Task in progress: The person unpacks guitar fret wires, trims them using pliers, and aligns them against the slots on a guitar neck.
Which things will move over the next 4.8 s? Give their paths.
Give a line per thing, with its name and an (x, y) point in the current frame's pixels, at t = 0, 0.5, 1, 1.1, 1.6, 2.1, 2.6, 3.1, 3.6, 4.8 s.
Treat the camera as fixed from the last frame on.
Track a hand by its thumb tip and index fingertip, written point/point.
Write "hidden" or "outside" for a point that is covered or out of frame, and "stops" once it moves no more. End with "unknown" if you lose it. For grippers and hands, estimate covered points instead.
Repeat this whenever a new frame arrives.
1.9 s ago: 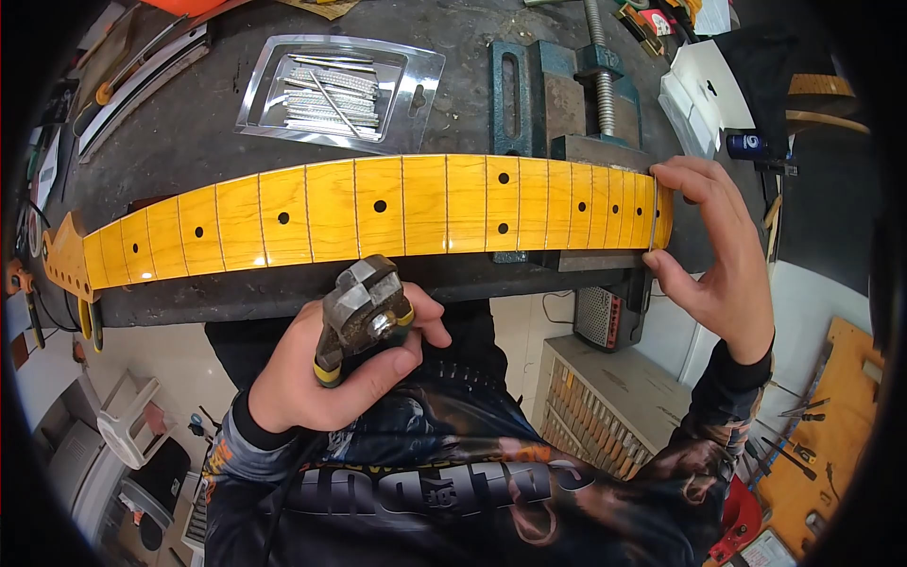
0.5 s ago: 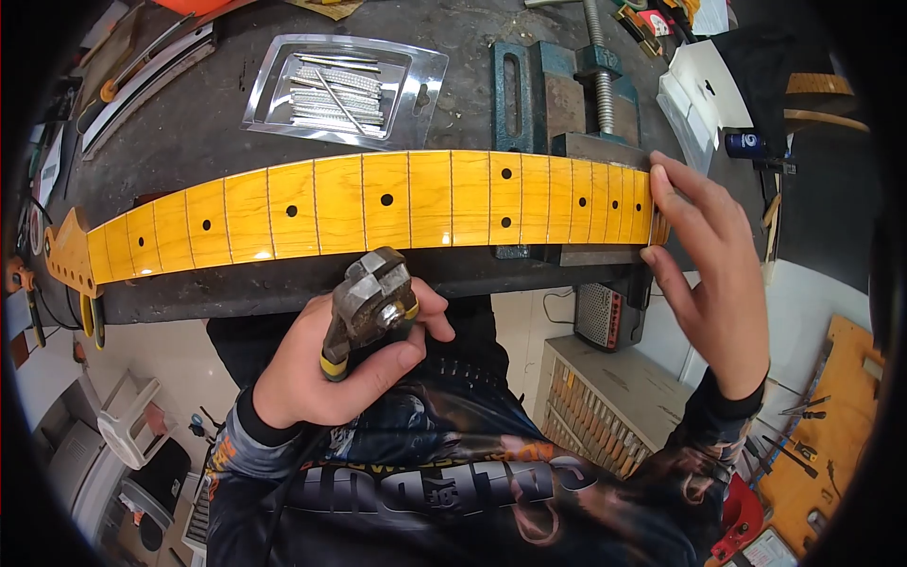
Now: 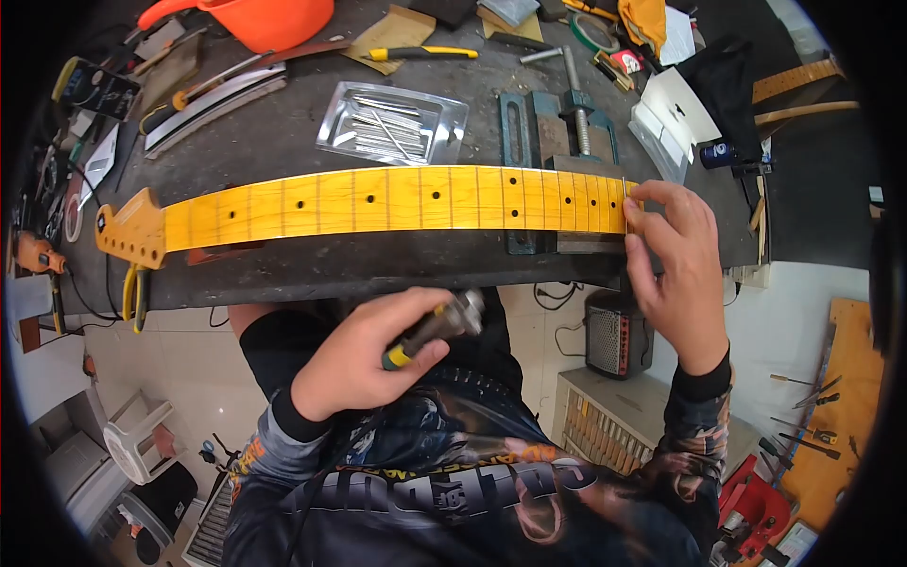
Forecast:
green-handled fret nippers: (432, 329) (350, 373) (316, 356) (316, 352) (307, 351) (280, 361) (323, 376) (324, 373) (321, 382) (325, 375)
silver fret wire: (393, 135) hidden hidden hidden (377, 115) (371, 196) (370, 314) (367, 310) (364, 312) (367, 305)
left hand: (438, 346)/(458, 312) (369, 390)/(373, 363) (339, 382)/(342, 346) (336, 384)/(343, 342) (329, 387)/(333, 335) (307, 368)/(299, 325) (339, 376)/(333, 319) (340, 380)/(331, 319) (343, 376)/(335, 335) (347, 370)/(332, 323)
right hand: (642, 238)/(640, 211) (393, 125)/(427, 107) (403, 134)/(422, 126) (396, 136)/(414, 128) (382, 122)/(393, 111) (375, 287)/(372, 272) (383, 333)/(373, 321) (379, 329)/(371, 314) (374, 329)/(364, 316) (375, 323)/(370, 311)

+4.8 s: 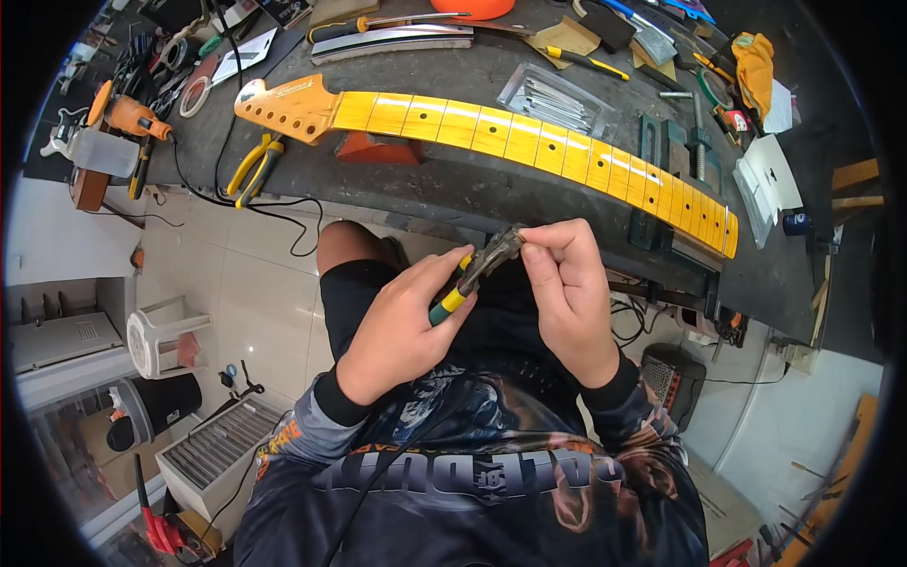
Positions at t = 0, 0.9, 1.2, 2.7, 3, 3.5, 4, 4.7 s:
green-handled fret nippers: (468, 278) (471, 276) (471, 278) (369, 309) stops
yellow-handled pliers: (256, 166) (256, 166) (256, 166) (256, 166) (256, 179) (393, 304) (407, 287) (429, 294)
silver fret wire: (520, 234) (524, 236) (523, 236) hidden (533, 315) (448, 291) (442, 306) (435, 310)
left hand: (468, 296)/(470, 248) (473, 295)/(471, 243) (473, 299)/(470, 249) (251, 193)/(238, 160) (254, 210)/(242, 174) (413, 319)/(418, 303) (417, 295)/(421, 240) (429, 300)/(433, 247)
right hand: (526, 249)/(525, 237) (532, 247)/(527, 241) (529, 246)/(527, 235) (540, 332)/(544, 328) (546, 316)/(547, 315) (458, 302)/(464, 293) (450, 322)/(450, 308) (442, 321)/(450, 312)

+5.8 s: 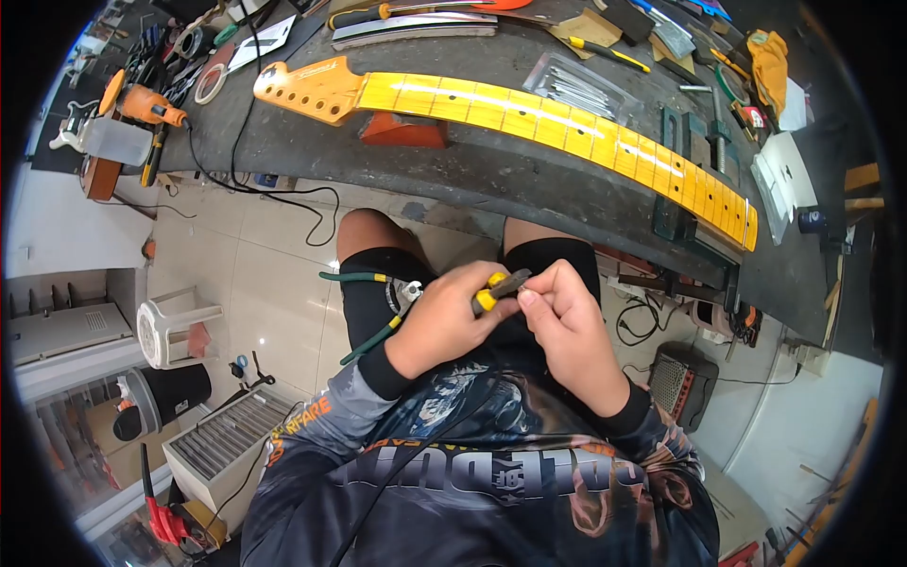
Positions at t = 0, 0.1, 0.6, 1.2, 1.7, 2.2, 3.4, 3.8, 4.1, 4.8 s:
yellow-handled pliers: (495, 289) (512, 297) (520, 287) (306, 176) (301, 145) (291, 151) stops
black and yellow snips: (152, 157) (152, 157) (152, 157) (152, 157) (152, 157) (152, 157) (152, 157) (153, 149) (162, 140) (153, 125)
silver fret wire: (520, 289) (537, 292) (544, 283) hidden hidden hidden hidden hidden hidden hidden
left hand: (513, 309)/(502, 280) (528, 316)/(516, 291) (535, 301)/(519, 297) (313, 190)/(290, 151) (312, 163)/(279, 113) (390, 346)/(352, 275) (354, 330)/(333, 271) (153, 146)/(134, 154) (169, 141)/(154, 156) (142, 132)/(124, 148)
right hand: (523, 296)/(528, 299) (540, 297)/(542, 304) (545, 286)/(546, 291) (519, 296)/(524, 297) (482, 301)/(489, 298) (472, 293)/(478, 290) (455, 283)/(460, 281) (458, 290)/(463, 288) stops

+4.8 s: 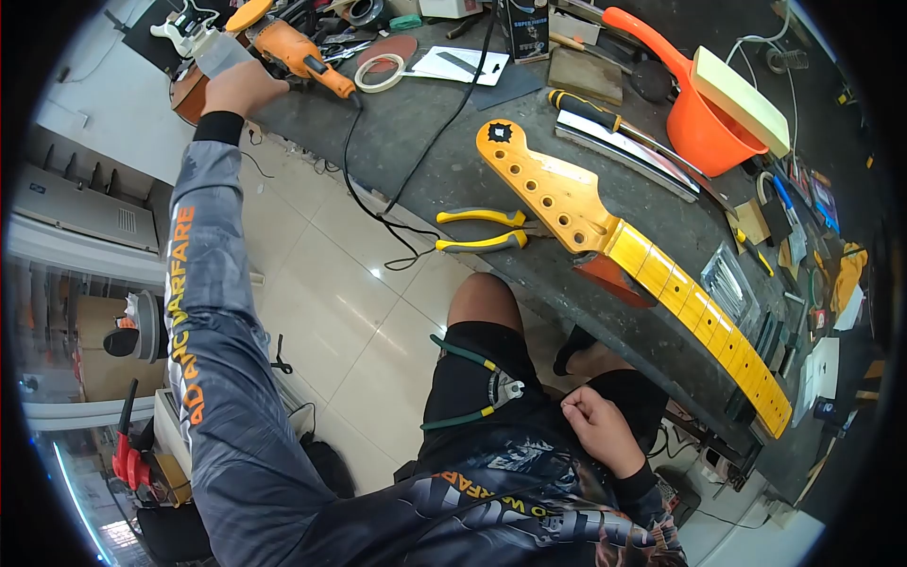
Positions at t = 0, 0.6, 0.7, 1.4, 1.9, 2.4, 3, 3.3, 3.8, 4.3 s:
green-handled fret nippers: (488, 387) (488, 387) (488, 387) (483, 386) (486, 372) (412, 310) (550, 378) (579, 417) (577, 417) (572, 417)
black and yellow snips: (295, 81) (411, 149) (421, 140) (412, 155) stops
left hand: (282, 83)/(250, 88) (403, 167)/(383, 159) (421, 165)/(395, 143) (479, 447)/(462, 361) (491, 428)/(468, 354) (437, 358)/(423, 313) (572, 447)/(590, 391) (583, 456)/(614, 412) (576, 453)/(609, 409) (577, 453)/(599, 413)
right hand: (567, 409)/(570, 406) (579, 411)/(582, 406) (582, 416)/(585, 411) (601, 435)/(605, 427) (596, 438)/(600, 431) (612, 439)/(613, 432) (657, 432)/(657, 427) (663, 430)/(664, 425) (655, 427)/(657, 423) (648, 424)/(651, 422)

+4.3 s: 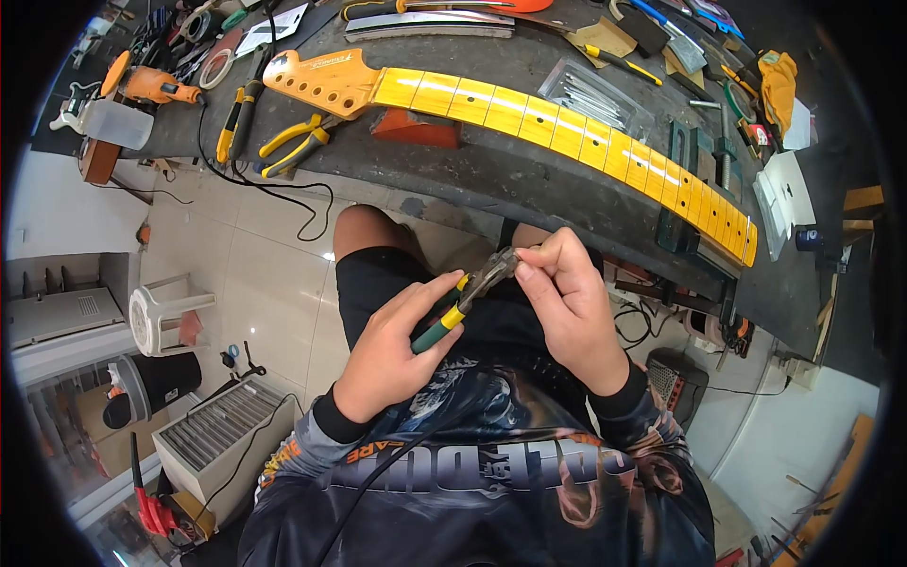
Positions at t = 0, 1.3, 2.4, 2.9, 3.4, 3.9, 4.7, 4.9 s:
green-handled fret nippers: (462, 299) (460, 300) (463, 297) (462, 299) (462, 295) (463, 297) (435, 277) (438, 280)
left hand: (454, 330)/(459, 274) (455, 329)/(458, 265) (456, 325)/(456, 257) (456, 327)/(458, 274) (453, 325)/(453, 260) (458, 327)/(459, 268) (445, 304)/(440, 264) (448, 304)/(442, 264)

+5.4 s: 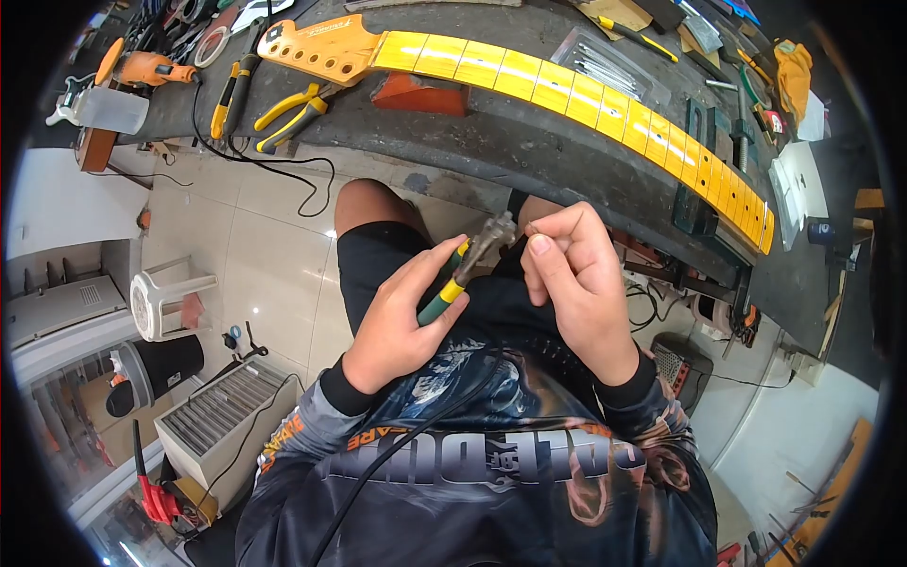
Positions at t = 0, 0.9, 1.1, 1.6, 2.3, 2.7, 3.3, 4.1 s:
green-handled fret nippers: (462, 271) (637, 192) (649, 195) (687, 209) (643, 318) (644, 310) stops
silver fret wire: (534, 230) (651, 303) (663, 303) (731, 306) (773, 239) (770, 236) (770, 235) hidden
left hand: (464, 292)/(463, 238) (664, 311)/(658, 243) (680, 312)/(670, 248) (711, 312)/(701, 254) (611, 327)/(639, 300) (617, 322)/(642, 290) (613, 323)/(639, 289) (607, 321)/(632, 288)
right hand: (535, 240)/(532, 236) (627, 344)/(676, 267) (632, 347)/(684, 272) (705, 340)/(745, 273) (771, 269)/(781, 216) stops

